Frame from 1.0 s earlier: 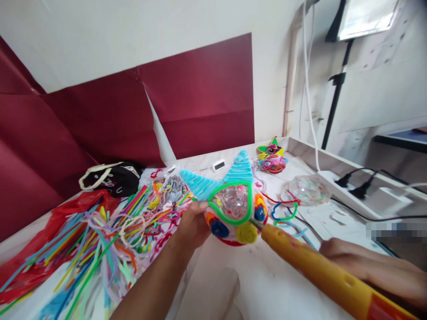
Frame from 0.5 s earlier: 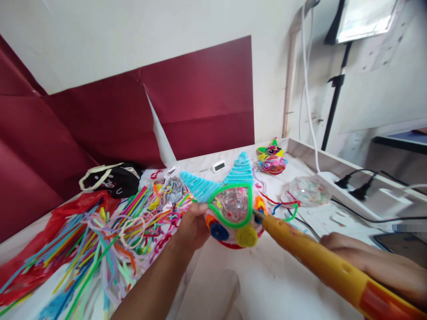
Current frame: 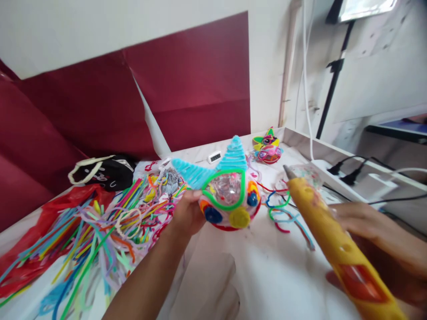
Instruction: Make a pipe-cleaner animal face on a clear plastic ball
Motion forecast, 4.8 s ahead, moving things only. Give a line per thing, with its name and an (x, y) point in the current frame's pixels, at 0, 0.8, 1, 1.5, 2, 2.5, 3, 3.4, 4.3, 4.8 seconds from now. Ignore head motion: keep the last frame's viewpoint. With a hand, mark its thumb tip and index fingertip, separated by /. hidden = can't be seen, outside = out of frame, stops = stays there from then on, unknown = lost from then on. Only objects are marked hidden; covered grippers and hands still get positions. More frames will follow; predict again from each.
plastic ball with blue-eared pipe-cleaner face: (225, 191) (235, 197) (237, 199) (236, 198) (233, 195) (227, 190) (213, 179) (210, 178) (214, 166) (218, 165)
yellow hot glue gun: (340, 253) (273, 264) stops
left hand: (203, 193)/(214, 181) (210, 196)/(223, 182) (212, 197)/(224, 181) (214, 197)/(225, 181) (211, 194)/(224, 178) (207, 189)/(221, 189) (195, 183)/(204, 181) (190, 180)/(199, 180) (188, 165)/(195, 165) (193, 163)/(194, 163)
right hand: (330, 271)/(324, 235) (289, 230)/(283, 211) (265, 209)/(269, 194) (256, 200)/(265, 191) (251, 197)/(262, 187) (243, 192)/(255, 181) (224, 181)/(234, 165) (220, 177)/(228, 163) (226, 174)/(235, 146) (229, 172)/(239, 145)

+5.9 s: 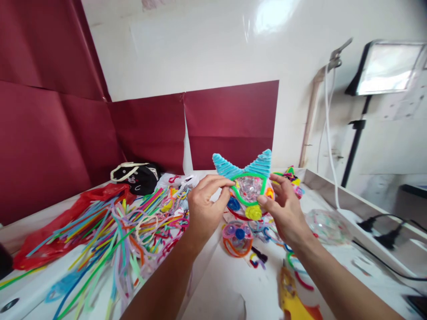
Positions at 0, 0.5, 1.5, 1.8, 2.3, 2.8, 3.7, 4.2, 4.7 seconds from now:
left hand: (228, 187)/(239, 186) (244, 192)/(244, 185) (243, 195)/(245, 186) (243, 195)/(245, 186) (244, 196)/(245, 185) (244, 196)/(245, 186) (239, 194)/(245, 188) (229, 188)/(229, 183) (230, 185)/(223, 183)
right hand: (257, 196)/(267, 177) (262, 191)/(272, 175) (264, 190)/(272, 176) (264, 191)/(271, 176) (262, 192)/(269, 175) (262, 196)/(268, 176) (253, 201)/(266, 175) stops

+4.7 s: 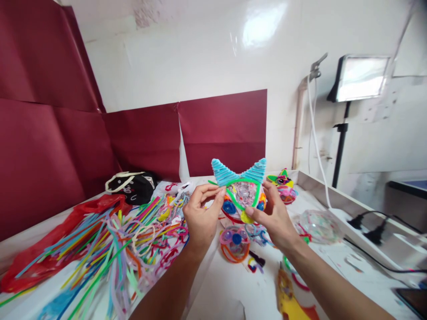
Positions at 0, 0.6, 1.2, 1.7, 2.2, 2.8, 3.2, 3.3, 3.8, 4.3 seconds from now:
left hand: (224, 192)/(217, 191) (223, 190)/(216, 186) (227, 193)/(216, 186) (227, 194)/(212, 187) (227, 193)/(213, 182) (227, 198)/(230, 193) (226, 199)/(230, 196) (226, 199)/(229, 197) (224, 198)/(226, 197) (229, 199)/(228, 202)
right hand: (245, 207)/(255, 182) (245, 208)/(254, 182) (245, 209)/(255, 183) (245, 209)/(255, 183) (247, 209)/(255, 183) (247, 214)/(250, 184) (246, 213)/(247, 186) stops

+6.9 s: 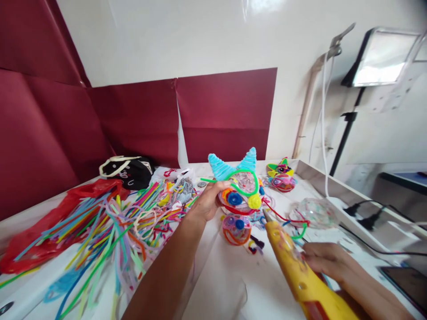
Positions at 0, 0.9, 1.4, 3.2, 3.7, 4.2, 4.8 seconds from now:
plastic ball with blue-eared pipe-cleaner face: (240, 186) (244, 188) (244, 188) (245, 190) (241, 187) (246, 189) (249, 191)
yellow hot glue gun: hidden (285, 262) (279, 263) hidden hidden (282, 303) (282, 303)
left hand: (229, 183)/(231, 188) (234, 186)/(236, 185) (235, 186)/(236, 185) (236, 186)/(236, 191) (233, 185)/(232, 189) (236, 187)/(239, 185) (242, 188)/(243, 192)

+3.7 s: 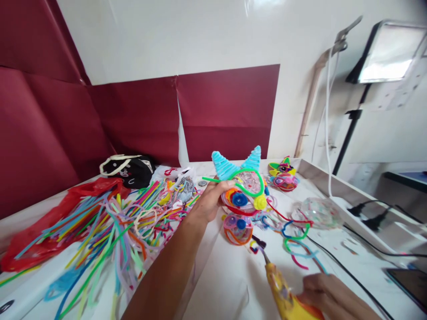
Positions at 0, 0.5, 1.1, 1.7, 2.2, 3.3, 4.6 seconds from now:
plastic ball with blue-eared pipe-cleaner face: (243, 186) (247, 188) (251, 190) (252, 190) (252, 191) (241, 185) (234, 180)
left hand: (234, 184)/(233, 188) (238, 186)/(240, 184) (244, 187)/(244, 192) (246, 187)/(246, 189) (245, 187)/(248, 191) (231, 181)/(237, 181) (222, 177)/(227, 179)

